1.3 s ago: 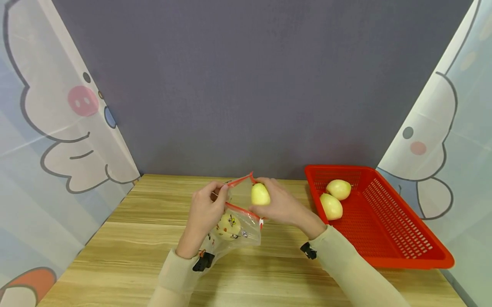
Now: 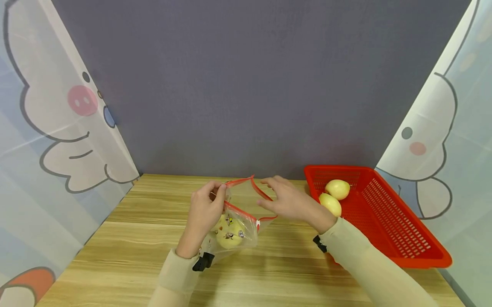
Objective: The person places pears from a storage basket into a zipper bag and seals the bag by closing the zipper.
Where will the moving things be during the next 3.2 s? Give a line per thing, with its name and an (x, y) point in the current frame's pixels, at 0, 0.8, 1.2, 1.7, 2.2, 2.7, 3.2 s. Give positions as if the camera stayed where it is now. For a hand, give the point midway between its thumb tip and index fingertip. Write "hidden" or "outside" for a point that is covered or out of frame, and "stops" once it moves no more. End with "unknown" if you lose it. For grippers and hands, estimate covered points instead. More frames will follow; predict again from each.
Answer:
right hand: (257, 194) (272, 191) (280, 187) (292, 183) unknown

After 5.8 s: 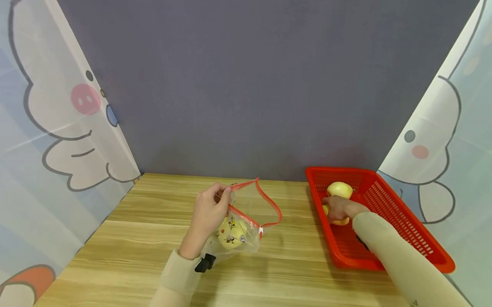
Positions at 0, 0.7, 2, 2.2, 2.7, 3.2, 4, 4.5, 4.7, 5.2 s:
yellow pear: (335, 213) (336, 209) (328, 190) (326, 190) (320, 188) (312, 187) (295, 189) (285, 196) (280, 198) (271, 200)
right hand: (329, 216) (329, 208) (325, 196) (323, 196) (318, 193) (309, 193) (290, 194) (277, 201) (272, 202) (262, 203)

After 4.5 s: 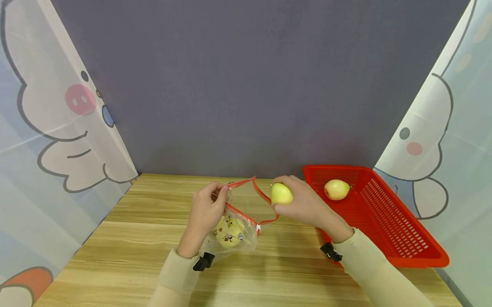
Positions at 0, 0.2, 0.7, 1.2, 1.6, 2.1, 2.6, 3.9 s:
clear zipper bag with red seal: (238, 219) (238, 219) (238, 219) (238, 220) (237, 221) (238, 225) (240, 225) (241, 228)
yellow pear: (281, 194) (277, 196) (268, 199) (261, 201) (258, 201) (249, 239) stops
left hand: (228, 192) (228, 192) (228, 192) (228, 192) (228, 192) (229, 195) (231, 196) (241, 200)
right hand: (274, 199) (269, 200) (259, 201) (251, 203) (246, 203) (243, 213) (253, 205) (292, 173)

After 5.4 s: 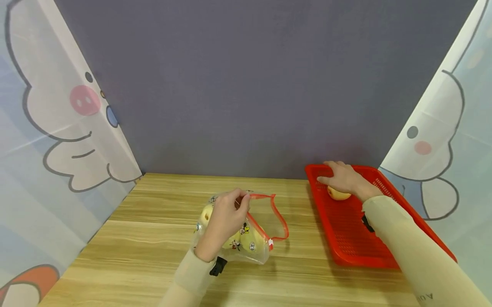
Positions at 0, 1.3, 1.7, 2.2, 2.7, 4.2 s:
right hand: (324, 171) (339, 192) (341, 192) (340, 192) (340, 194) (335, 199)

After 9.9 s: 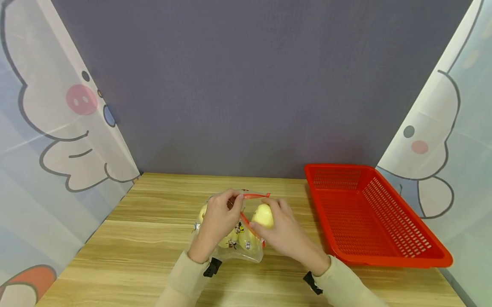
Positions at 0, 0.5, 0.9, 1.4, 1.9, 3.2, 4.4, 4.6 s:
yellow pear: (263, 217) (241, 213) (239, 212) (238, 212) (239, 211) (240, 210) hidden hidden
left hand: (243, 202) (239, 201) (237, 200) (236, 200) (237, 201) (236, 203) (239, 216) (249, 234)
right hand: (255, 216) (256, 215) (260, 211) (262, 201) (264, 193) (260, 201) stops

